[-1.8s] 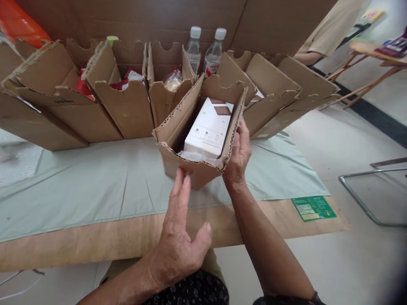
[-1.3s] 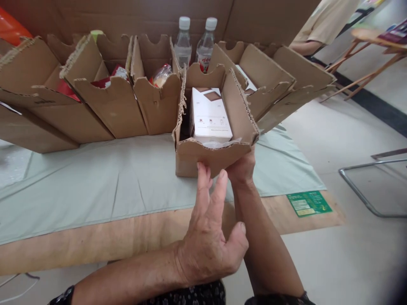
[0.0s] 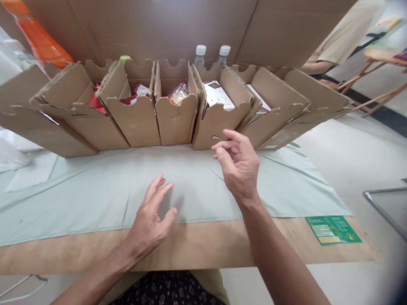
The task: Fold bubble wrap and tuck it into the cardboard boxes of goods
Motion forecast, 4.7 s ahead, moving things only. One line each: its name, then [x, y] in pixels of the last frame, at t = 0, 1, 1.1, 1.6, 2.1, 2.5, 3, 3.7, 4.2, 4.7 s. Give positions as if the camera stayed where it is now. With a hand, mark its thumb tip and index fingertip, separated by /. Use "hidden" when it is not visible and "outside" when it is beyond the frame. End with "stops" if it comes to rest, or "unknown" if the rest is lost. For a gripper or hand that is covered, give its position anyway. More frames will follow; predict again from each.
cardboard box with rice cracker packet: [176, 103] [253, 211] [245, 200] [197, 143] [179, 145] stops
bubble wrap strip: hidden hidden hidden hidden outside [42, 191] [139, 213] [164, 230] [164, 228] [158, 229]
left hand: [173, 207]/[177, 185] [162, 223]/[144, 186] [178, 226]/[166, 185] [133, 190]/[126, 164] [30, 154]/[19, 151] [68, 209]/[74, 198] [112, 220]/[101, 202] [118, 227]/[112, 201] [148, 254]/[146, 222] [121, 236]/[117, 229]
right hand: [218, 147]/[221, 129] [299, 280]/[305, 236] [256, 239]/[266, 219] [206, 187]/[209, 181] [205, 193]/[203, 184] [220, 192]/[222, 182] [180, 229]/[177, 220] [220, 240]/[227, 229] [169, 244]/[171, 217] [193, 221]/[196, 212]

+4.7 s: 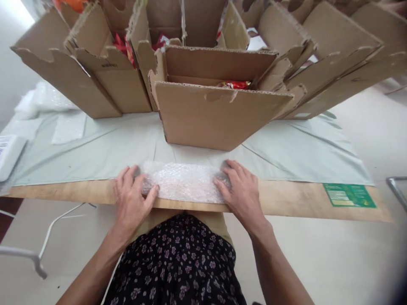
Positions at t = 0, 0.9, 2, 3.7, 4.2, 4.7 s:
bubble wrap strip: [184, 181] [194, 195] [193, 182] hidden [268, 80] [238, 112]
left hand: [154, 184]/[149, 179] [176, 238]/[186, 189] [178, 187]/[181, 179] [179, 111]/[190, 90] [177, 128]/[186, 125] [175, 128]/[178, 91]
right hand: [216, 177]/[218, 172] [215, 218]/[206, 208] [203, 196]/[201, 191] unknown

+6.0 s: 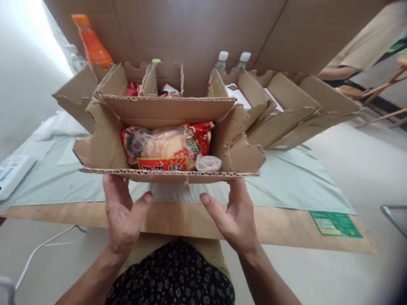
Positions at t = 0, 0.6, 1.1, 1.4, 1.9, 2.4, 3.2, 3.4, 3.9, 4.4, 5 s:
cardboard box with rice cracker packet: [170, 142] [217, 152] [224, 146] [224, 141] [216, 132] [201, 102] [199, 93] stops
cardboard box with maroon pouch: [164, 83] [164, 83] [164, 83] [164, 83] [164, 83] [164, 83] [156, 95] [146, 122] [224, 179] [232, 153] [229, 163]
left hand: [153, 196]/[120, 164] [182, 160]/[166, 135] [213, 171]/[196, 142] [209, 168]/[198, 141] [190, 151]/[189, 133] [189, 149]/[184, 140] [153, 141]/[154, 138] [128, 155]/[124, 147] [171, 197]/[162, 173] [188, 120]/[184, 86] [182, 102]/[183, 105]
right hand: [208, 199]/[218, 173] [240, 191]/[254, 173] [234, 182]/[237, 174] [224, 179]/[231, 173] [205, 170]/[220, 166] [207, 136]/[210, 142] [171, 111]/[168, 110] [185, 146]/[182, 148] [255, 226]/[255, 201] [227, 188]/[232, 184] [231, 192]/[235, 201]

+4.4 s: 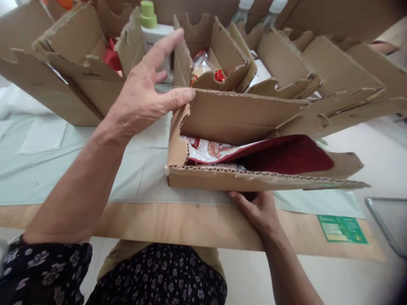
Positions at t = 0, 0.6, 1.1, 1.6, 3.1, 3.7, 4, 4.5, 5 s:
cardboard box with maroon pouch: [245, 148] [236, 159] [235, 154] [241, 132] [230, 128] stops
bubble wrap strip: hidden hidden hidden hidden [105, 181] [194, 196] [168, 232] [196, 216] [187, 205]
left hand: [187, 98]/[185, 37] [180, 70]/[181, 74] unknown
right hand: [231, 189]/[236, 183] [235, 193]/[238, 202] [231, 190]/[233, 193] [233, 177]/[240, 172] unknown

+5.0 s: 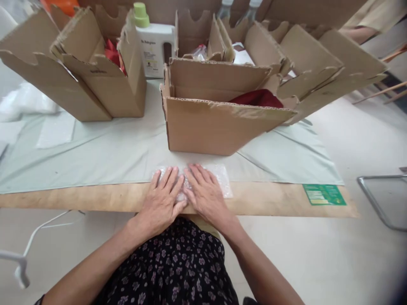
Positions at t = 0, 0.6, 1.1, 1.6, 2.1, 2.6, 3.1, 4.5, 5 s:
cardboard box with maroon pouch: [219, 108] [219, 108] [219, 108] [219, 108] [219, 108] [219, 108] [219, 108] [225, 118] [223, 118]
bubble wrap strip: [189, 182] [190, 184] [181, 196] [186, 187] [185, 186] [183, 183] [182, 186] hidden [208, 127]
left hand: [185, 199]/[185, 176] [163, 178]/[164, 178] [166, 228]/[170, 197] [169, 215]/[173, 210] [170, 200]/[173, 187] [172, 195]/[177, 191] [172, 196]/[177, 191] [185, 139]/[193, 136] [186, 141]/[191, 132]
right hand: [186, 188]/[184, 170] [216, 178]/[216, 177] [199, 176]/[196, 155] [189, 211]/[184, 201] [190, 220]/[187, 208] [196, 198]/[193, 190] [193, 198]/[189, 190] unknown

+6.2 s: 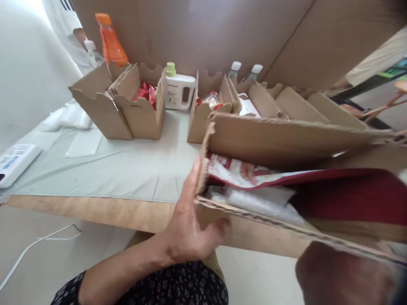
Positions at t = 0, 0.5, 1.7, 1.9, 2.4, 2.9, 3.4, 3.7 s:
cardboard box with maroon pouch: [299, 186] [205, 161] [167, 145] [168, 141] [149, 137] [167, 131] [174, 107] [178, 104]
bubble wrap strip: [258, 203] [198, 179] [180, 152] [178, 144] [181, 139] [185, 134] [188, 103] hidden
left hand: [224, 203]/[205, 156] [180, 208]/[152, 176] [176, 216]/[145, 189] unknown

